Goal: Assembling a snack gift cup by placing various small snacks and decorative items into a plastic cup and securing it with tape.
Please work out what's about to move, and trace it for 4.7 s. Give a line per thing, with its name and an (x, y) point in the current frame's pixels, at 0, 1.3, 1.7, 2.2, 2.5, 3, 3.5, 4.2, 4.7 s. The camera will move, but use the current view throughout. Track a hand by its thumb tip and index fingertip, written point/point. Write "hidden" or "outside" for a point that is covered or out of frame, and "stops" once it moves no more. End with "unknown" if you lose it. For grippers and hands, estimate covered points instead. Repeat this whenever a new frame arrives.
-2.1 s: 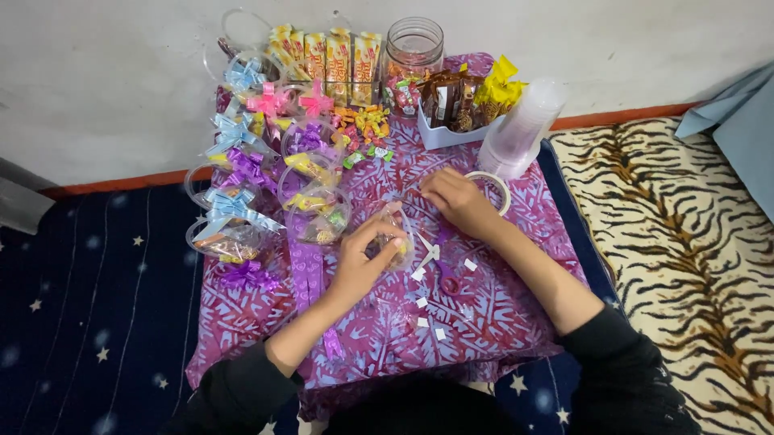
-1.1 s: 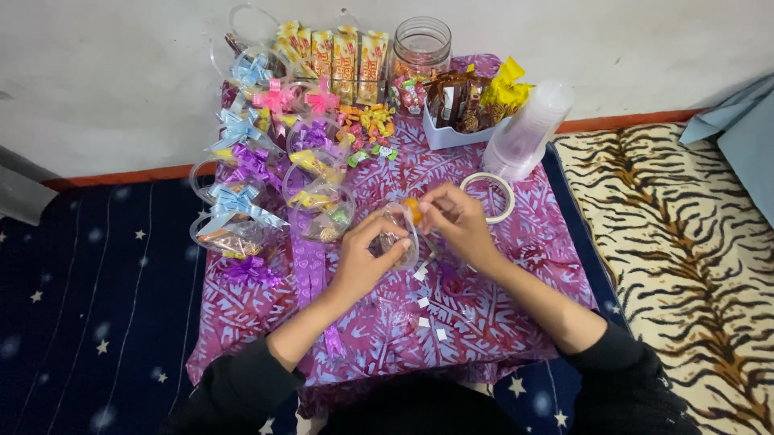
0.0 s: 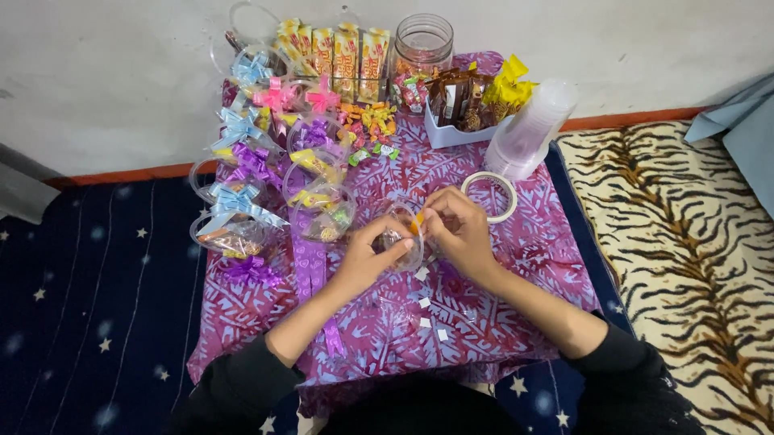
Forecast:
small orange tape roll: (418, 222) (431, 241) (427, 235) hidden hidden hidden hidden hidden (422, 228)
left hand: (412, 247)/(409, 240) (408, 244)/(410, 237) (409, 246)/(407, 232) (412, 252)/(407, 230) (413, 254)/(409, 230) (406, 256)/(406, 227) (406, 256)/(406, 226) (404, 247)/(410, 226) (400, 238)/(397, 221)
right hand: (424, 210)/(426, 226) (430, 213)/(433, 223) (426, 216)/(430, 227) (413, 226)/(421, 234) (410, 230)/(419, 236) (399, 240)/(407, 245) (398, 247)/(399, 241) (405, 247)/(405, 254) (425, 236)/(418, 219)

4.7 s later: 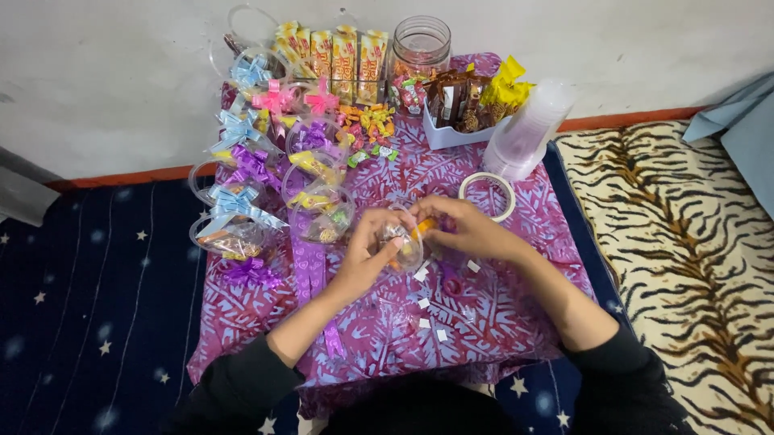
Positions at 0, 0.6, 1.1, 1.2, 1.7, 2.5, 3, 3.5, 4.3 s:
clear snack-filled cup with handle: (400, 243) (402, 242) (413, 246) (412, 249) (410, 255) (416, 254) stops
small orange tape roll: (422, 227) (447, 220) (444, 220) (441, 223) (437, 227) (431, 240) stops
left hand: (401, 237)/(398, 220) (404, 239)/(408, 216) (392, 236)/(406, 225) (403, 242)/(407, 230) (409, 246)/(406, 239) (410, 241)/(409, 240) (414, 244)/(407, 240) (417, 248)/(407, 242) (406, 246)/(406, 236)
right hand: (425, 236)/(418, 218) (449, 230)/(437, 218) (445, 228)/(437, 220) (443, 231)/(435, 222) (440, 233)/(442, 228) (412, 281)/(413, 273) (417, 264)/(423, 261) (423, 261)/(428, 263) (429, 291)/(412, 270)

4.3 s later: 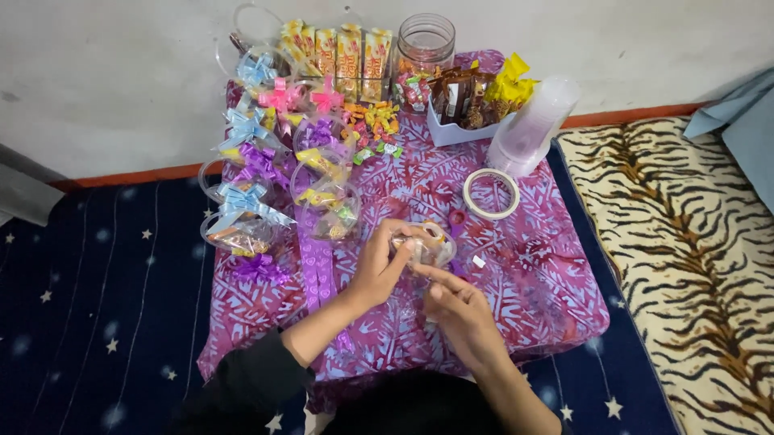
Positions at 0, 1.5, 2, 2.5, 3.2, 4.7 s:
clear snack-filled cup with handle: (422, 247) (399, 245) (401, 239) (404, 239) (408, 238) (406, 244)
right hand: (432, 289)/(415, 268) (434, 237)/(430, 225) (439, 224)/(431, 212) (442, 222)/(432, 210) (472, 282)/(447, 247) (478, 259)/(459, 269)

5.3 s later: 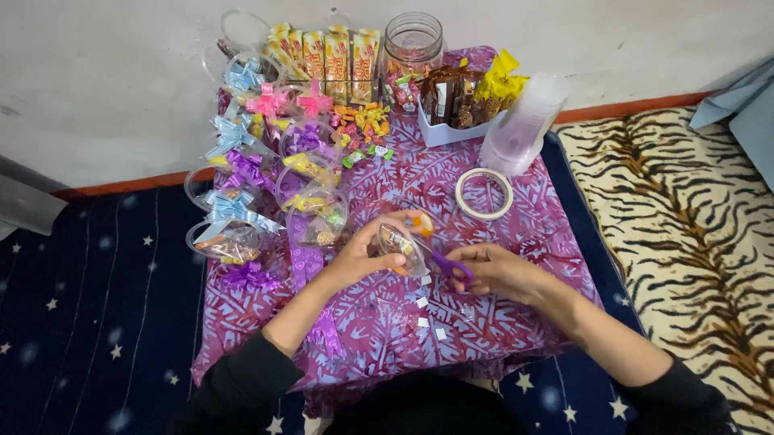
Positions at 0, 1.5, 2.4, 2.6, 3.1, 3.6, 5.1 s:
clear snack-filled cup with handle: (398, 248) (398, 247) (398, 257) (400, 258) (400, 257) (396, 246) (379, 250)
small orange tape roll: (422, 225) (431, 203) (429, 178) stops
purple-handled scissors: (444, 261) (460, 262) stops
left hand: (404, 259)/(406, 236) (409, 263)/(408, 238) (412, 268)/(414, 243) (410, 269)/(414, 246) (414, 275)/(415, 248) (408, 245)/(402, 229) (324, 195)/(339, 178)
right hand: (457, 266)/(441, 267) (431, 224)/(423, 220) (432, 185)/(426, 187) (434, 184)/(427, 188) (427, 186)/(415, 187) (419, 236)/(391, 204) (387, 271)/(374, 233)

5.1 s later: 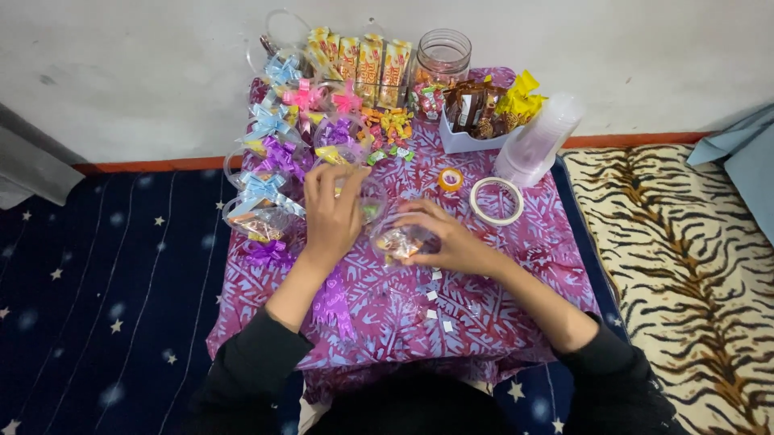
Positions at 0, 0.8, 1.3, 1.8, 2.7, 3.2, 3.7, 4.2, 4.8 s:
clear snack-filled cup with handle: (400, 240) (367, 234) (360, 233) (359, 233) (350, 233) stops
stack of clear plastic cups: (541, 138) (541, 138) (541, 138) (541, 138) (541, 138) (541, 138) (541, 138) (579, 110) (453, 180)
clear gift cup with yellow and green snacks: (353, 203) (351, 195) (344, 188) stops
left hand: (354, 183)/(370, 169) (319, 185)/(348, 161) (294, 181)/(321, 156) (302, 180)/(316, 151) (313, 188)/(333, 148) (403, 261)/(411, 261) (438, 296)/(456, 285) (441, 281)/(453, 270) (428, 256)/(393, 180)
right hand: (403, 263)/(396, 225) (372, 255)/(361, 215) (365, 260)/(351, 215) (367, 261)/(345, 212) (352, 263)/(336, 210) (396, 251)/(357, 209) (523, 114)/(595, 65) (567, 93)/(614, 58) (457, 163)/(474, 125)

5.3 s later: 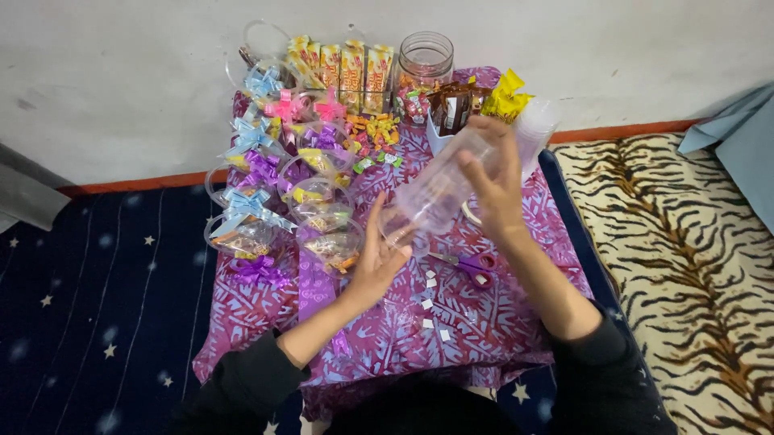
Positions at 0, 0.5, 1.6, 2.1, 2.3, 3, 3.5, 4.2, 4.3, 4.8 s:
stack of clear plastic cups: (450, 178) (619, 105) (547, 115) (524, 137) stops
empty clear plastic cup: (411, 214) (440, 212) (456, 241) (451, 247) (445, 259) (412, 242) (421, 224) (416, 213) (405, 216) (372, 245)
left hand: (411, 245)/(379, 192) (419, 256)/(394, 197) (425, 270)/(414, 206) (421, 260)/(416, 206) (412, 257)/(422, 215) (409, 254)/(404, 204) (417, 258)/(418, 222) (413, 256)/(397, 209) (424, 266)/(410, 218) (411, 247)/(412, 250)
right hand: (455, 147)/(469, 114) (591, 95)/(652, 73) (534, 100)/(569, 66) (514, 128)/(544, 91) (510, 126)/(544, 87) (442, 228)/(433, 227) (449, 213)/(456, 224) (455, 203)/(453, 200) (445, 210)/(449, 212) (419, 262)/(419, 236)

